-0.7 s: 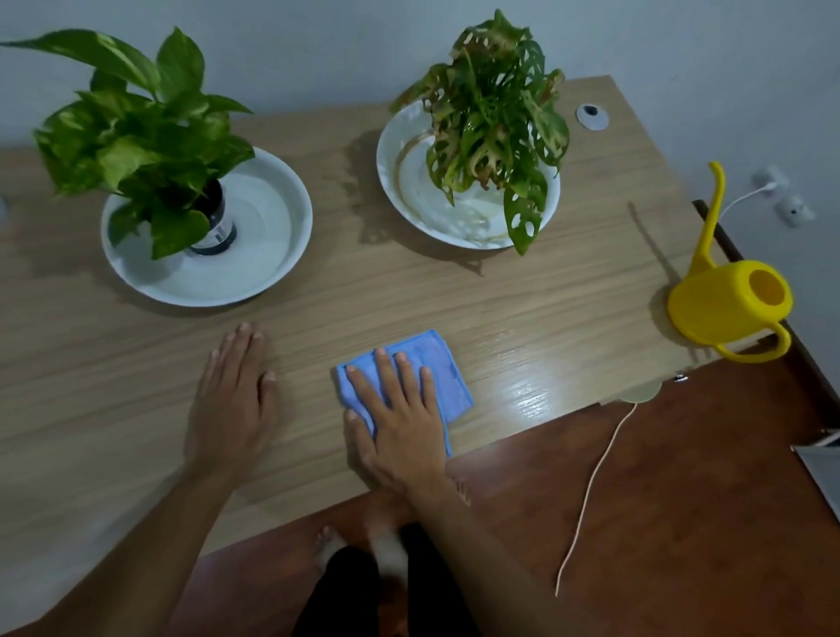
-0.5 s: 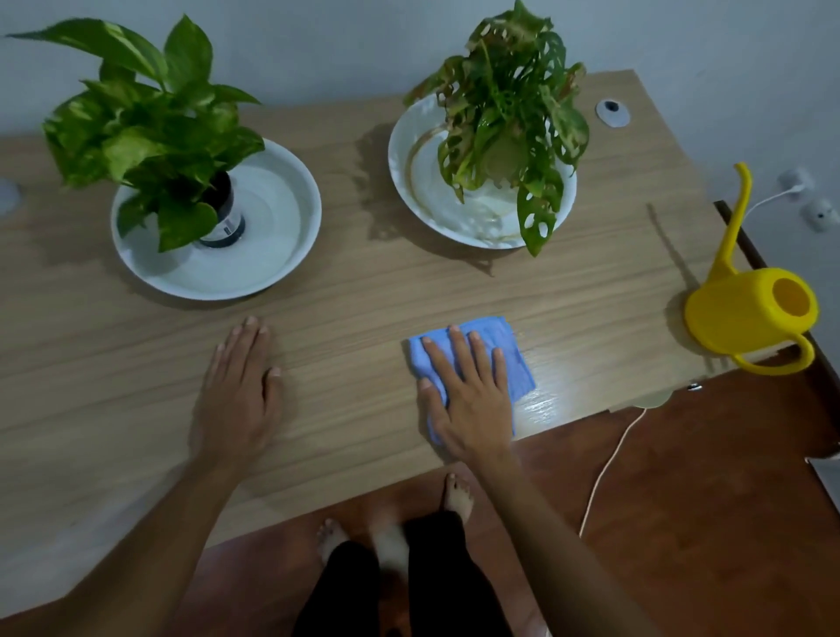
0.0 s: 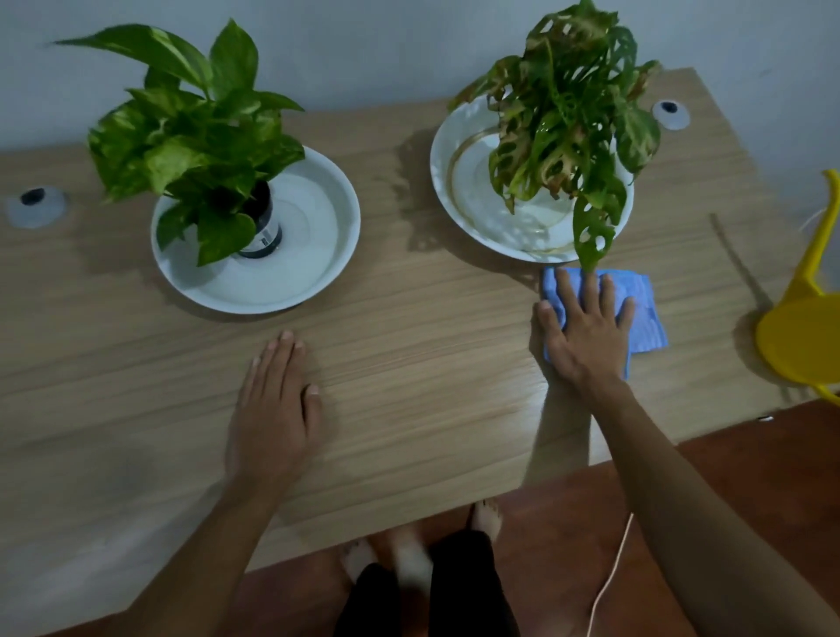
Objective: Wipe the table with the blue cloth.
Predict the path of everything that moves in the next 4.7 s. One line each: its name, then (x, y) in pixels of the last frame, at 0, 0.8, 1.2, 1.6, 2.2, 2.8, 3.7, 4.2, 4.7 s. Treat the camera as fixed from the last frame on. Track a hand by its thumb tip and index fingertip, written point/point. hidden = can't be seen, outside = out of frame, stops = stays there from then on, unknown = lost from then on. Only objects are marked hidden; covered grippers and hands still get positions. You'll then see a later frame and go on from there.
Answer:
blue cloth: (604, 315) (293, 408) (396, 412) (475, 369) (225, 463) (224, 484) (185, 481) (91, 514) (88, 508)
left hand: (307, 389)/(295, 347) (153, 451)/(129, 416) (159, 454)/(127, 417) (175, 452)/(132, 415) (96, 502)/(84, 467) (163, 473)/(150, 444) (107, 478)/(96, 463) (35, 504)/(26, 476) (117, 494)/(103, 455)
right hand: (549, 305)/(563, 272) (224, 446)/(237, 392) (354, 430)/(357, 387) (424, 360)/(442, 323) (163, 499)/(170, 452) (243, 440)/(250, 423) (208, 430)/(226, 403) (118, 467)/(151, 433) (216, 410)/(252, 406)

